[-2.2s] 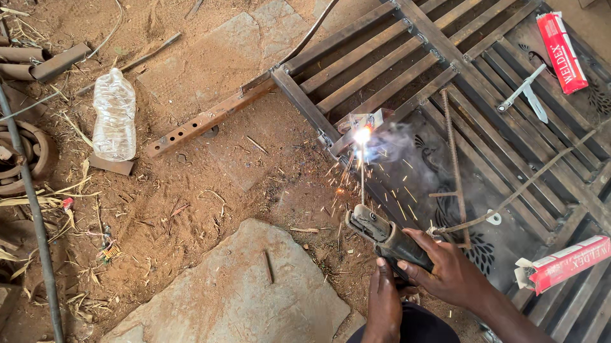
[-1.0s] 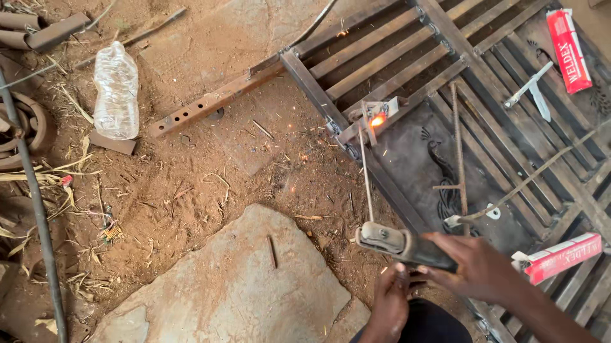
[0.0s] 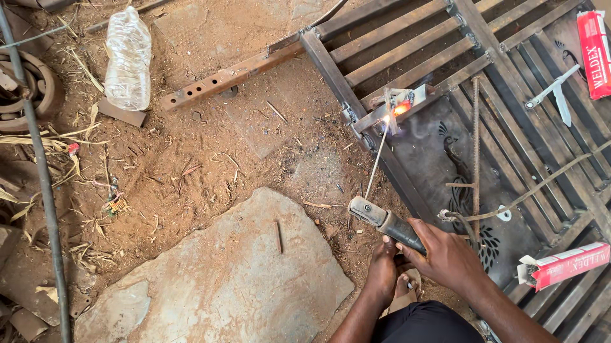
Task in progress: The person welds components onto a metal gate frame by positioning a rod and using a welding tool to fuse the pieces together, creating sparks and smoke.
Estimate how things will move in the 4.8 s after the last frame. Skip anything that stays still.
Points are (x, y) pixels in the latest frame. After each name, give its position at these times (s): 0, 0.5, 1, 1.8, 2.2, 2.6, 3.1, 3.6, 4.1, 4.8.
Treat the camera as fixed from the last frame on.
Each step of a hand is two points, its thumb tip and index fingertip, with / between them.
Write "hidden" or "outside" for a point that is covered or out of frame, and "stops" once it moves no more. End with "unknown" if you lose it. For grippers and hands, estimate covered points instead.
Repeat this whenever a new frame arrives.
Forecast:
welding electrode holder with rod: (387, 222) (385, 220) (383, 218) (385, 216) (387, 215) (386, 214) (387, 213) (386, 212) (387, 210) (378, 209)
left hand: (385, 236)/(406, 243) (382, 233)/(407, 241) (382, 234)/(406, 237) (383, 232)/(406, 237) (384, 231)/(408, 238) (384, 230)/(408, 237) (384, 229)/(409, 236) (383, 228)/(406, 235) (382, 225)/(405, 234) (374, 226)/(399, 233)
right hand: (404, 249)/(410, 216) (403, 247)/(411, 212) (400, 246)/(407, 210) (402, 243)/(409, 211) (403, 244)/(410, 210) (403, 243)/(410, 209) (401, 241)/(408, 211) (401, 241)/(408, 212) (401, 241)/(405, 208) (389, 236)/(398, 206)

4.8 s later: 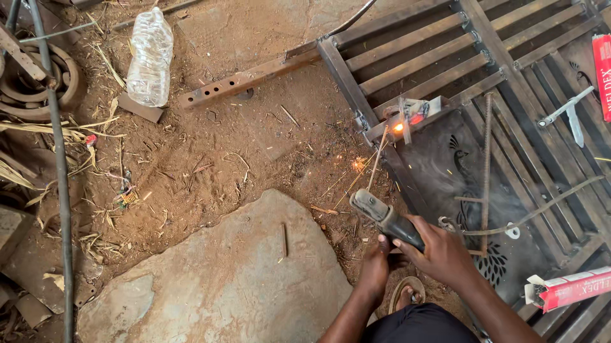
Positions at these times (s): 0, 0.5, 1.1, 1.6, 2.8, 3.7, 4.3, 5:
welding electrode holder with rod: (386, 217) (371, 189) (368, 182) stops
left hand: (380, 233)/(404, 242) (365, 213)/(382, 216) (364, 203)/(388, 209) (364, 206)/(383, 209) (366, 203)/(385, 206) (364, 205)/(384, 205) stops
right hand: (395, 244)/(405, 215) (379, 214)/(389, 192) (375, 206)/(391, 185) (376, 207)/(391, 188) (374, 205)/(390, 184) (373, 206)/(384, 185) stops

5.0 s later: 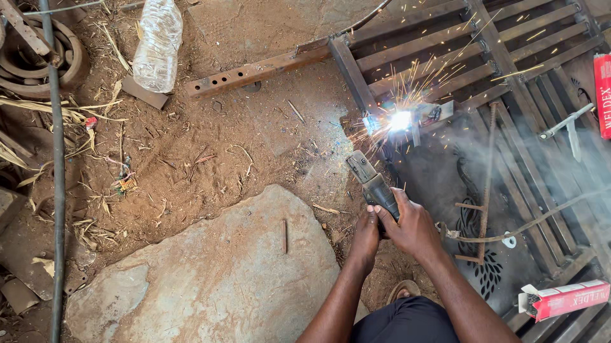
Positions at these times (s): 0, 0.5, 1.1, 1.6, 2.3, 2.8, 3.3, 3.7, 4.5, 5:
welding electrode holder with rod: (372, 184) (371, 185) (370, 183) (370, 183) (424, 271) (406, 235) (473, 200) (507, 249) (535, 251) (544, 277)
left hand: (369, 207)/(386, 208) (367, 207)/(383, 207) (367, 207)/(383, 207) (370, 211)/(376, 207) (276, 305)/(228, 278) (248, 289)/(238, 266) (260, 260)/(238, 245) (380, 312)/(378, 296) (490, 332)/(466, 300) outside/(499, 318)
right hand: (378, 208)/(392, 189) (376, 206)/(390, 189) (376, 207)/(390, 189) (375, 208)/(388, 187) (445, 295)/(443, 267) (424, 252)/(416, 233) (491, 218)/(479, 199) (524, 268)/(518, 245) (558, 291)/(533, 263) (562, 320)/(532, 294)

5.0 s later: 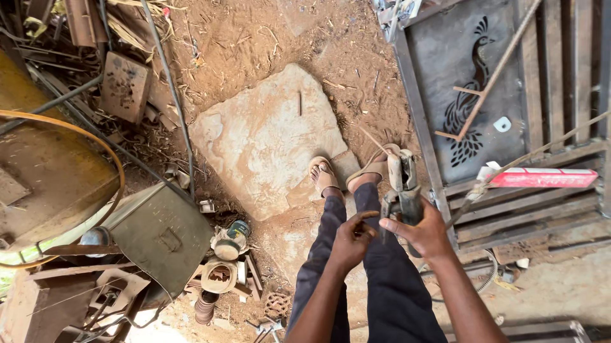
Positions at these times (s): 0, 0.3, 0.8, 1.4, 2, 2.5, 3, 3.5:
welding electrode holder with rod: (407, 194) (378, 223) (389, 218) (400, 223) (446, 221) (540, 282) outside outside
left hand: (372, 234)/(376, 214) (332, 256)/(335, 238) (301, 273)/(306, 258) (365, 252)/(368, 230) (409, 259)/(405, 241) (348, 233)/(368, 221) (266, 155)/(282, 144) (343, 153)/(344, 146)
right hand: (385, 222)/(394, 204) (365, 246)/(367, 235) (370, 231)/(381, 217) (391, 239)/(396, 221) (417, 245)/(434, 217) (497, 293)/(515, 275) outside outside

